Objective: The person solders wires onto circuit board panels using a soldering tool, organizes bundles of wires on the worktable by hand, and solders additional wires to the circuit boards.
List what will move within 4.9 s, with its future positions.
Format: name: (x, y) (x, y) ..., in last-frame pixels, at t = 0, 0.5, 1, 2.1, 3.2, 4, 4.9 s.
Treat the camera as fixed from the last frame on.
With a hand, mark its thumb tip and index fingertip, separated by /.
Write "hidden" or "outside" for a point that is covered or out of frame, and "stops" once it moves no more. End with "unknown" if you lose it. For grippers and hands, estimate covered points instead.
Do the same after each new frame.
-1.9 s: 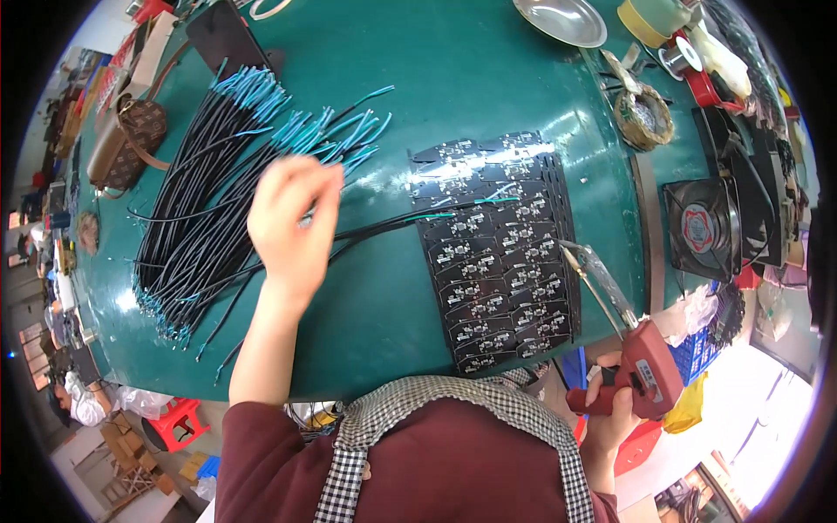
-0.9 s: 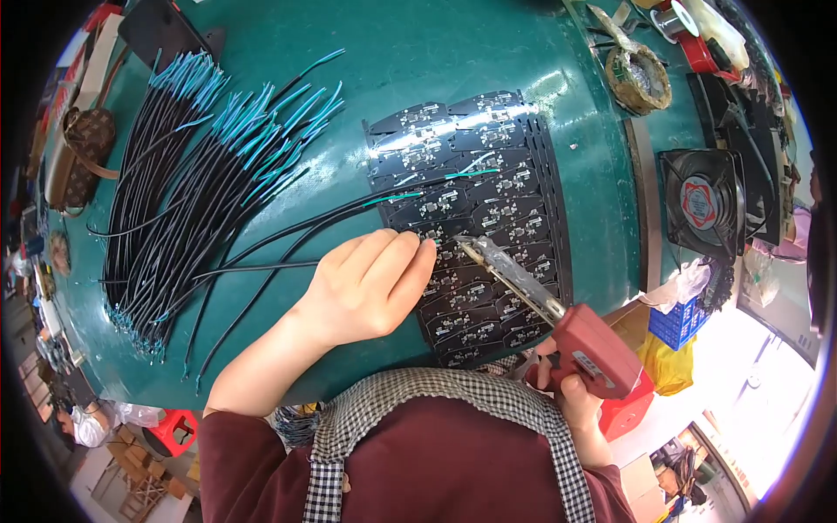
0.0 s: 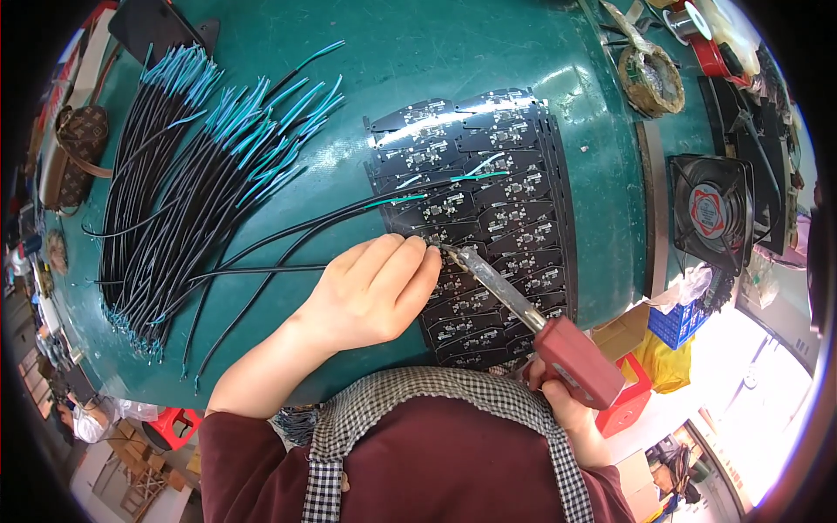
red soldering gun: (557, 340) (579, 331) (566, 321) (621, 321) (612, 324) (622, 326) (610, 308)
left hand: (411, 276)/(426, 254) (415, 271)/(426, 252) (417, 246)/(427, 234) (335, 203)/(331, 188) (473, 256)/(497, 229) (475, 252)/(497, 227) (482, 228)/(503, 213)
right hand: (528, 384)/(545, 325) (567, 390)/(561, 318) (543, 380)/(551, 309) (608, 371)/(603, 310) (605, 372)/(601, 308) (605, 378)/(604, 309) (609, 358)/(591, 299)

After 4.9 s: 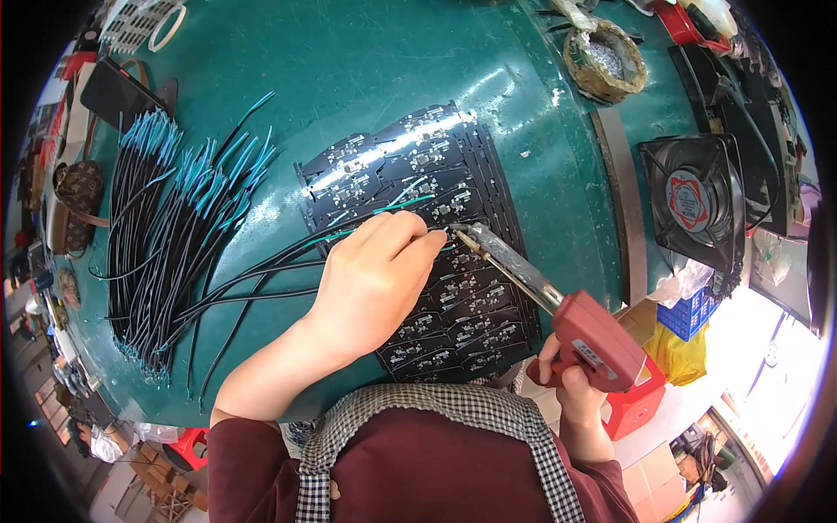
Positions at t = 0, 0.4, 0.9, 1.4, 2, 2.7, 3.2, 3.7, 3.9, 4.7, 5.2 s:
red soldering gun: (575, 320) (565, 322) (614, 323) (608, 355) (540, 370) (525, 365) (538, 378) (528, 373) (524, 374) (570, 366) (605, 364)
black wire with blue-green leads: hidden hidden hidden (178, 188) (269, 272) (271, 271) (270, 270) (275, 272) (273, 272) (267, 324) (267, 324)
black wire with blue-green leads: hidden hidden hidden hidden (208, 295) (208, 295) (208, 295) (208, 295) (208, 295) (258, 270) (210, 362)
left hand: (422, 252)/(439, 235) (420, 251)/(435, 234) (289, 174)/(283, 165) (178, 152)/(173, 143) (375, 325)/(386, 308) (373, 322)/(383, 300) (374, 326)/(383, 306) (380, 329)/(391, 314) (381, 329)/(391, 313) (270, 269)/(260, 264) (206, 342)/(188, 342)
right hand: (570, 376)/(559, 310) (539, 372)/(551, 314) (602, 373)/(601, 320) (590, 404)/(601, 343) (526, 421)/(528, 354) (501, 408)/(514, 358) (523, 434)/(529, 363) (507, 425)/(521, 362) (500, 417)/(525, 364) (558, 415)/(562, 349) (590, 416)/(593, 346)

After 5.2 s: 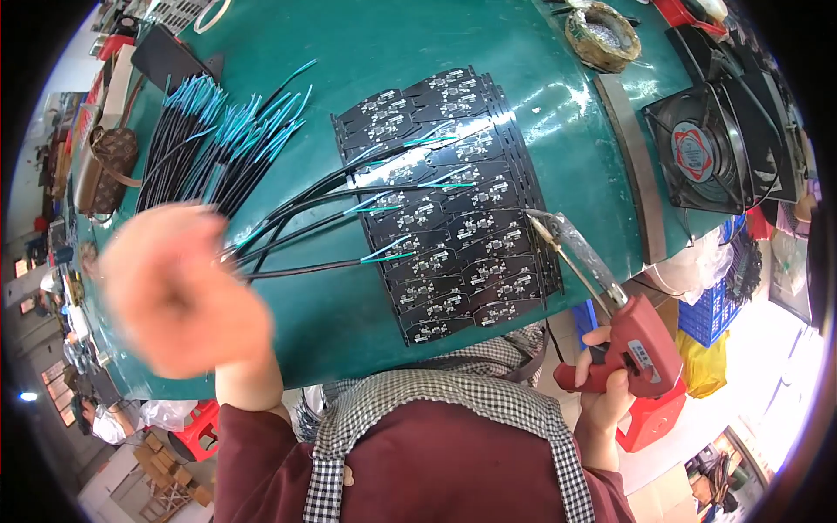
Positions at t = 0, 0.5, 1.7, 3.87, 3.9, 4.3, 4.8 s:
red soldering gun: (633, 324) (611, 319) (602, 326) (632, 323) (633, 323) (630, 358) (613, 361)
black wire with blue-green leads: (233, 248) (312, 226) (319, 227) (336, 259) stops
black wire with blue-green leads: hidden hidden hidden (223, 271) (228, 271) (324, 235) (237, 259)
left hand: (236, 213)/(222, 197) (459, 248)/(480, 220) (459, 252)/(479, 227) (234, 305)/(224, 297) (239, 294)/(231, 285) (312, 245)/(314, 228) (310, 237)/(312, 227)
right hand: (622, 377)/(620, 311) (602, 370)/(597, 310) (593, 382)/(588, 321) (621, 370)/(619, 324) (621, 370)/(620, 323) (610, 403)/(619, 346) (593, 410)/(603, 347)

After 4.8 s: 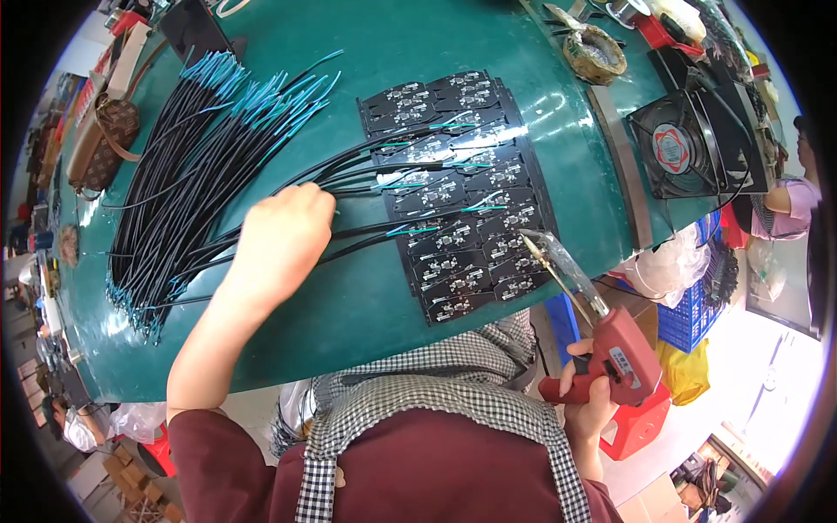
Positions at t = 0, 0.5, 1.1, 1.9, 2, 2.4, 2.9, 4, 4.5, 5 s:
red soldering gun: (615, 335) (575, 337) (558, 337) (578, 345) (577, 347) (561, 346) (557, 345) (597, 331) (618, 332) (600, 330)
black wire with blue-green leads: (235, 237) (318, 271) (323, 268) (325, 272) (324, 274) (325, 279) (326, 278) (333, 280) stops
black wire with blue-green leads: hidden (237, 226) (237, 226) (237, 226) (237, 226) (237, 226) (237, 226) (279, 171) (342, 233) (365, 272)
left hand: (314, 220)/(318, 209) (426, 277)/(426, 267) (433, 266)/(425, 259) (432, 269)/(425, 261) (429, 275)/(426, 265) (433, 280)/(425, 276) (437, 277)/(430, 274) (277, 174)/(274, 165) (436, 225)/(449, 199) (470, 272)/(497, 243)
right hand: (604, 381)/(601, 327) (570, 388)/(563, 331) (546, 390)/(547, 329) (567, 398)/(560, 339) (571, 397)/(561, 339) (552, 398)/(553, 335) (544, 396)/(548, 339) (589, 378)/(583, 328) (611, 374)/(607, 323) (599, 372)/(584, 321)

